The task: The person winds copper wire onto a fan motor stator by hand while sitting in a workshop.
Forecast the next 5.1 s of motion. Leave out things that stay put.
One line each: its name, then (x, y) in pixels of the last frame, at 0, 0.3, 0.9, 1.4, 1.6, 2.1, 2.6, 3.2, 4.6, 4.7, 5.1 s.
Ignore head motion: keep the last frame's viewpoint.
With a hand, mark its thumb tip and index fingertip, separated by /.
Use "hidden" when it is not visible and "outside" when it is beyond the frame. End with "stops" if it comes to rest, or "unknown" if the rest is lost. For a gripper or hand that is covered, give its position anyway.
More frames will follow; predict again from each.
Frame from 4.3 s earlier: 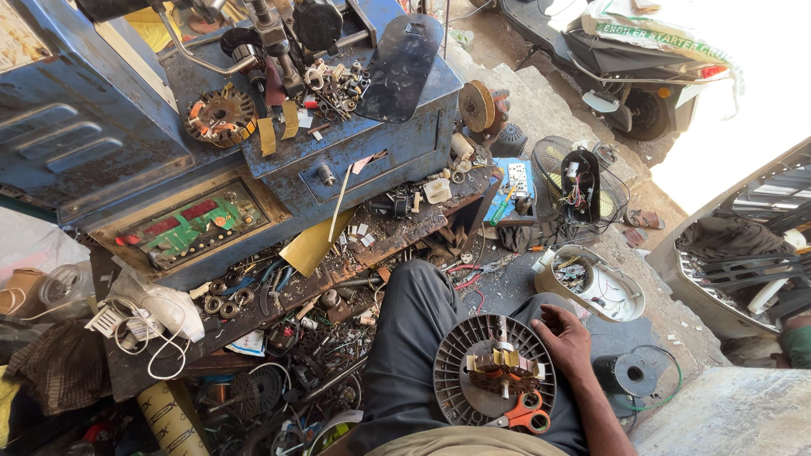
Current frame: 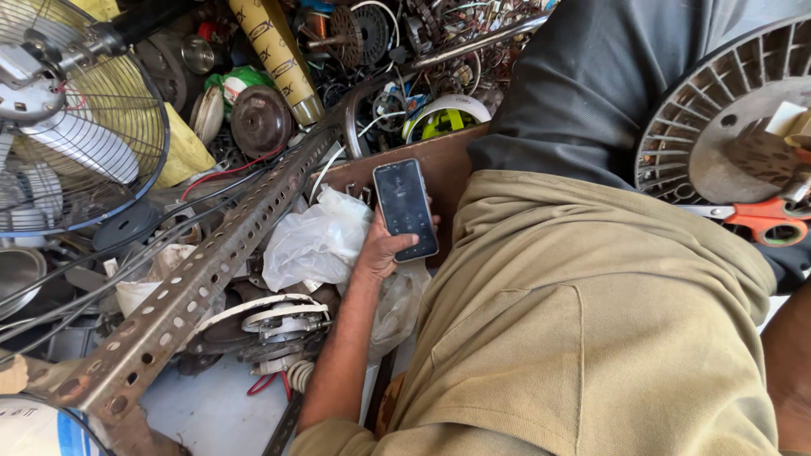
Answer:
fan motor stator with shaft: (801, 137) (801, 137) (801, 137) outside outside outside stops
left hand: (417, 241)/(410, 188) (401, 215)/(399, 190) (569, 163)/(588, 120) outside outside outside outside outside outside outside outside

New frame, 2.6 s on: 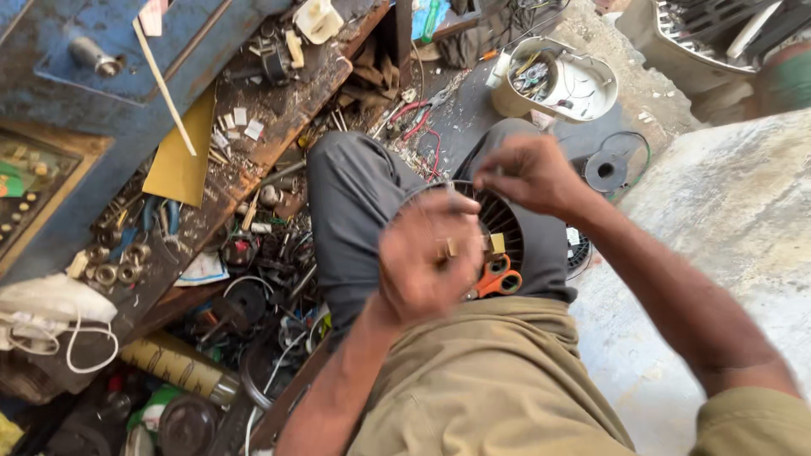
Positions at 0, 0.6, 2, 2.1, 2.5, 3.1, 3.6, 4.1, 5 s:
thin copper wire: (466, 182) (477, 187) (468, 205) (475, 255) (482, 163) (484, 168) (481, 147) (480, 152) (478, 160)
left hand: (475, 242)/(475, 234) (478, 236)/(479, 225) (465, 204)/(463, 196) (448, 215)/(457, 210) (486, 205)/(474, 194) (481, 200)/(470, 189) (482, 195)/(475, 187) (468, 270)/(474, 259) (470, 250)/(466, 238)
right hand: (479, 179)/(480, 170) (497, 189)/(496, 182) (500, 233)/(495, 224) (521, 287)/(510, 283) (502, 185)/(503, 184) (503, 196)/(495, 191) (494, 171)/(494, 162) (514, 281)/(516, 273) (487, 159)/(494, 153)

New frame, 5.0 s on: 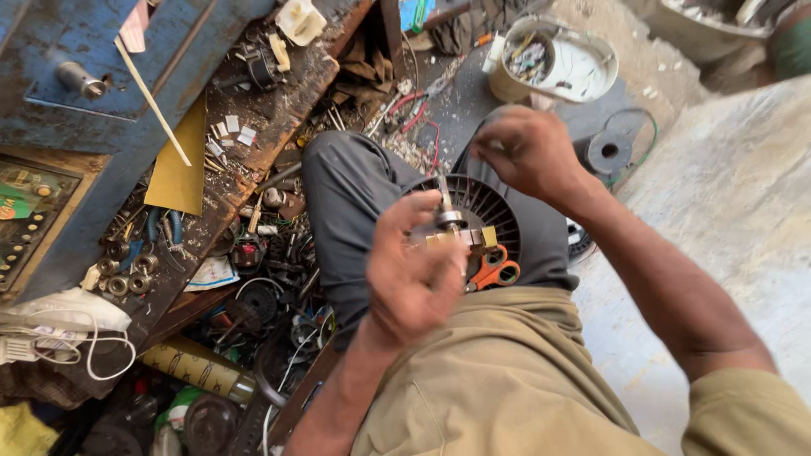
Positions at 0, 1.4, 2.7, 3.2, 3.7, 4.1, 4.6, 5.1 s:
thin copper wire: (464, 157) (464, 182) (458, 227) (461, 176) (462, 162) (477, 192) (475, 234) (473, 271)
left hand: (458, 250)/(455, 238) (466, 207)/(454, 200) (447, 211)/(448, 203) (452, 193)/(451, 184) (470, 203)/(470, 197) (467, 257)/(474, 246) (457, 254)/(467, 244) (439, 242)/(450, 228)
right hand: (474, 155)/(482, 148) (489, 199)/(487, 198) (498, 258)/(481, 253) (491, 197)/(490, 196) (480, 181)/(481, 174) (514, 205)/(517, 202) (522, 270)/(517, 264) (498, 302)/(505, 292)

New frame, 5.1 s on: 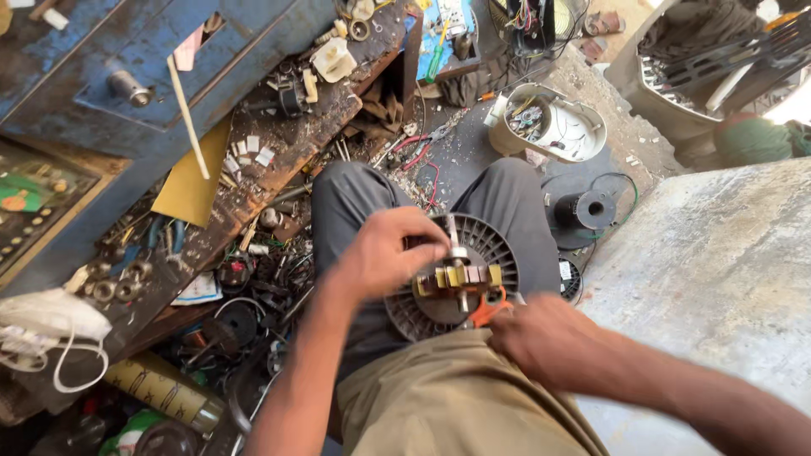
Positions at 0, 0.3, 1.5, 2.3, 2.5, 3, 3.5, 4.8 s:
thin copper wire: (471, 291) (497, 244) (491, 280) (478, 199) (463, 226) (464, 161) (460, 203) (468, 178)
left hand: (442, 260)/(454, 248) (469, 308)/(462, 298) (458, 267)/(460, 254) (472, 245)/(475, 238) (461, 224)/(455, 215) (464, 211)/(457, 207) (465, 252)/(469, 239) (468, 216)/(464, 208)
right hand: (493, 324)/(500, 314) (517, 249)/(514, 241) (508, 301)/(489, 293) (490, 193)/(490, 189) (488, 241)/(485, 235) (483, 179)/(480, 176) (473, 207)/(482, 199) (479, 202)/(477, 197)

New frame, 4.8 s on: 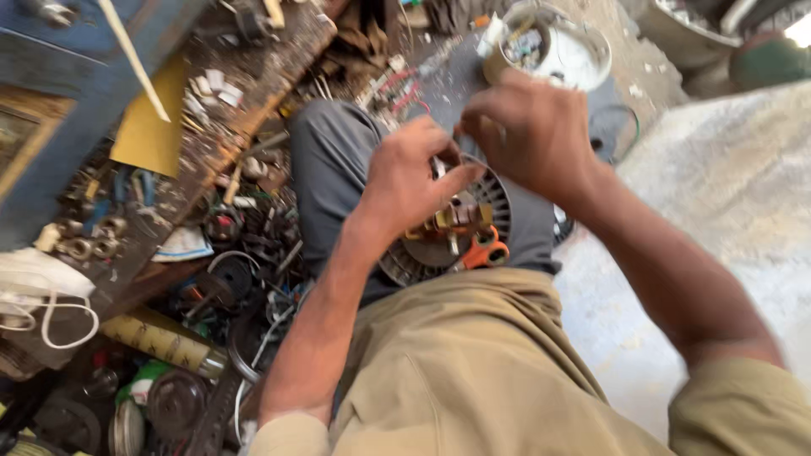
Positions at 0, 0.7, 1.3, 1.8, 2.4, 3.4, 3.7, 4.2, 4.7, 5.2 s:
thin copper wire: (455, 137) (447, 170) (447, 216) (454, 159) (377, 226) (421, 202) (426, 186) (480, 255) (461, 153) (452, 159)
left hand: (455, 178)/(452, 170) (442, 183)/(446, 179) (439, 199)/(441, 187) (460, 186)/(442, 176) (390, 231)/(386, 213) (443, 232)/(447, 214) (405, 187)/(401, 172) (444, 233)/(451, 225) (463, 190)/(449, 181) (454, 205)/(450, 198)
right hand: (468, 163)/(465, 157) (487, 215)/(491, 203) (478, 240)/(478, 237) (472, 181)/(476, 182) (488, 171)/(495, 143) (471, 218)/(445, 203) (466, 211)/(460, 204) (520, 287)/(503, 274) (482, 167)/(484, 163) (467, 161)/(465, 152)

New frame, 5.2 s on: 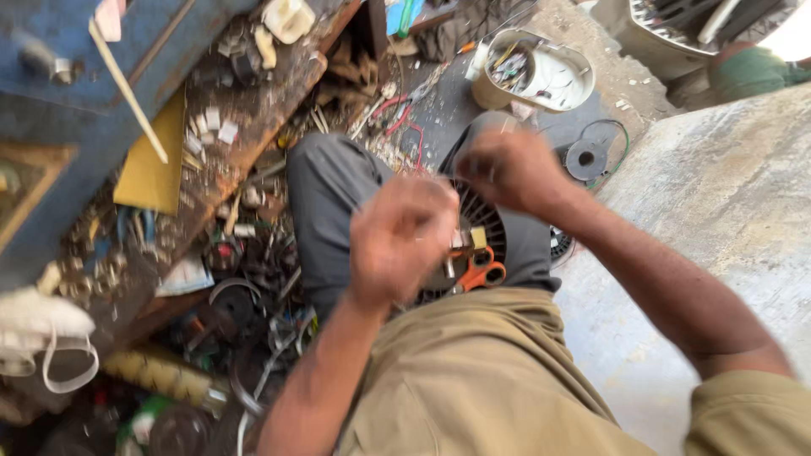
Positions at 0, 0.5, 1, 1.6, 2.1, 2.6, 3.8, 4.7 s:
thin copper wire: (454, 177) (478, 193) (496, 220) (486, 209) (468, 263) (452, 239) (457, 248) (466, 177)
left hand: (457, 225)/(453, 217) (465, 249)/(475, 235) (455, 254)/(460, 250) (459, 261)/(468, 245) (441, 223)/(443, 210) (440, 211)/(444, 204) (433, 214)/(438, 210) (459, 231)/(458, 224)
right hand: (468, 178)/(465, 169) (497, 199)/(498, 193) (507, 250)/(508, 243) (516, 246)/(505, 235) (506, 281)/(504, 276) (484, 260)/(483, 258) (482, 277)/(488, 273) (474, 178)/(480, 170)

